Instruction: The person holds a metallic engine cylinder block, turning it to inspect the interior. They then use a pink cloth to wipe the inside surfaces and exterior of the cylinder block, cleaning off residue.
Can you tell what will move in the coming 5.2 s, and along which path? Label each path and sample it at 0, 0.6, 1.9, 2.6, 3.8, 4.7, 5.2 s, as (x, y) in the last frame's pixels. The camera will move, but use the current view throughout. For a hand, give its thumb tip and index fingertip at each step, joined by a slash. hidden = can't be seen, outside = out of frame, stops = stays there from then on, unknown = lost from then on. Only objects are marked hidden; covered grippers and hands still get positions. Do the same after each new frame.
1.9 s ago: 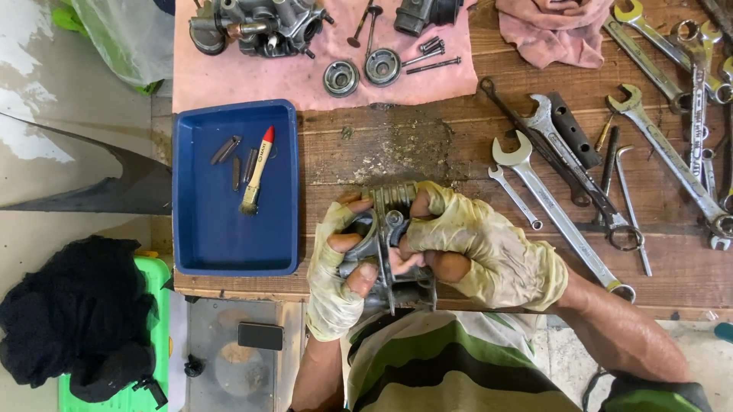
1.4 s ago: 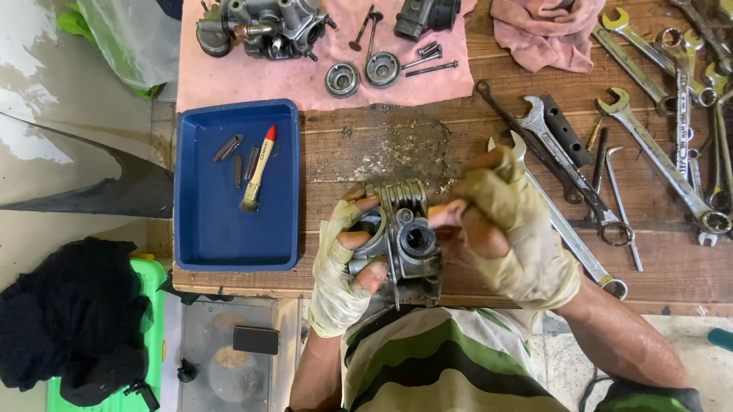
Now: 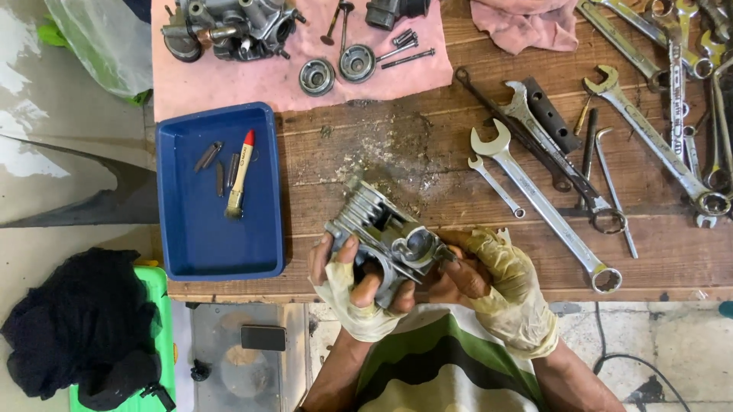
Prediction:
small pink wiping cloth: (454, 278) (449, 285) (414, 288) (390, 262) (394, 266) (380, 262) (389, 260)
left hand: (409, 290)/(377, 273) (408, 317)/(374, 283) (387, 267)/(387, 262) (350, 236)/(370, 234) (379, 260)/(376, 248) (372, 268)/(348, 212) (377, 272)/(347, 213)
right hand: (450, 263)/(440, 234) (469, 264)/(457, 234) (421, 303)/(402, 272) (420, 291)/(405, 267) (407, 274)/(402, 266) (392, 270)/(388, 246) (459, 271)/(447, 232)

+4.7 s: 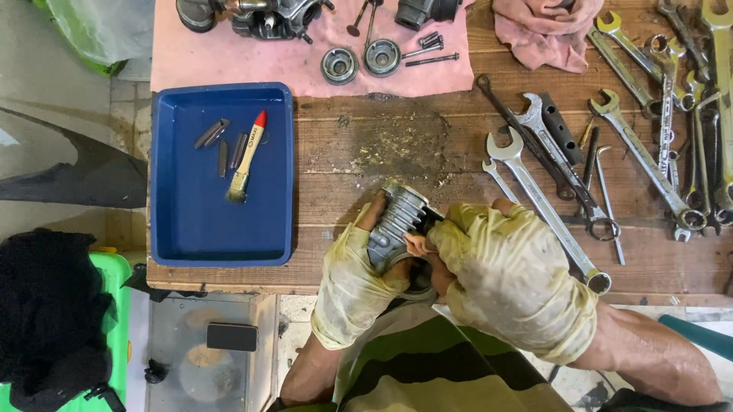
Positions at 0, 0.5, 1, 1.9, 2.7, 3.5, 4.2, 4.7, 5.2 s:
small pink wiping cloth: (419, 245) (422, 245) (410, 240) (415, 240) (414, 243) (408, 234) (419, 236) stops
right hand: (430, 254)/(429, 230) (497, 257)/(482, 222) (443, 266)/(421, 228) (446, 264)/(413, 228) (443, 273)/(408, 230) (433, 256)/(416, 230) (430, 242)/(433, 237) (448, 247)/(434, 233) (437, 246)/(441, 247)

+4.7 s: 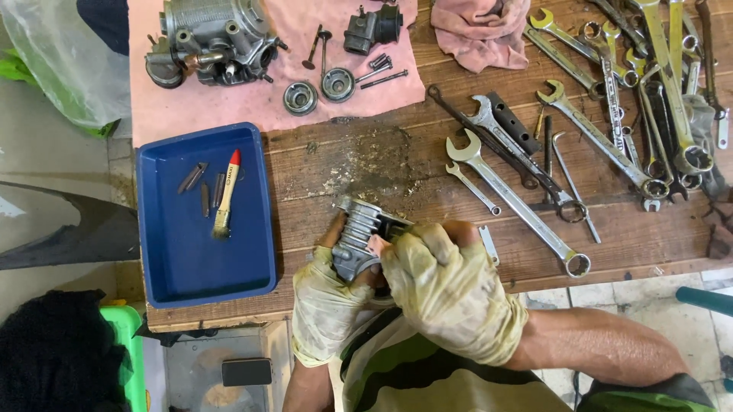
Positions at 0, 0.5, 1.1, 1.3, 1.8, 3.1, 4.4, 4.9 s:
finned metal engine cylinder block: (366, 244) (367, 244) (376, 248) (373, 247) (366, 246) (378, 248) stops
small pink wiping cloth: (378, 245) (381, 245) (391, 256) (389, 252) (379, 246) (394, 255) (450, 266) (463, 261)
right hand: (401, 252)/(387, 241) (395, 252)/(400, 253) (448, 261)/(426, 271) (430, 256)/(421, 267) (383, 250)/(395, 245) (481, 265)/(414, 247) (474, 256)/(483, 256) (493, 247)/(508, 245)

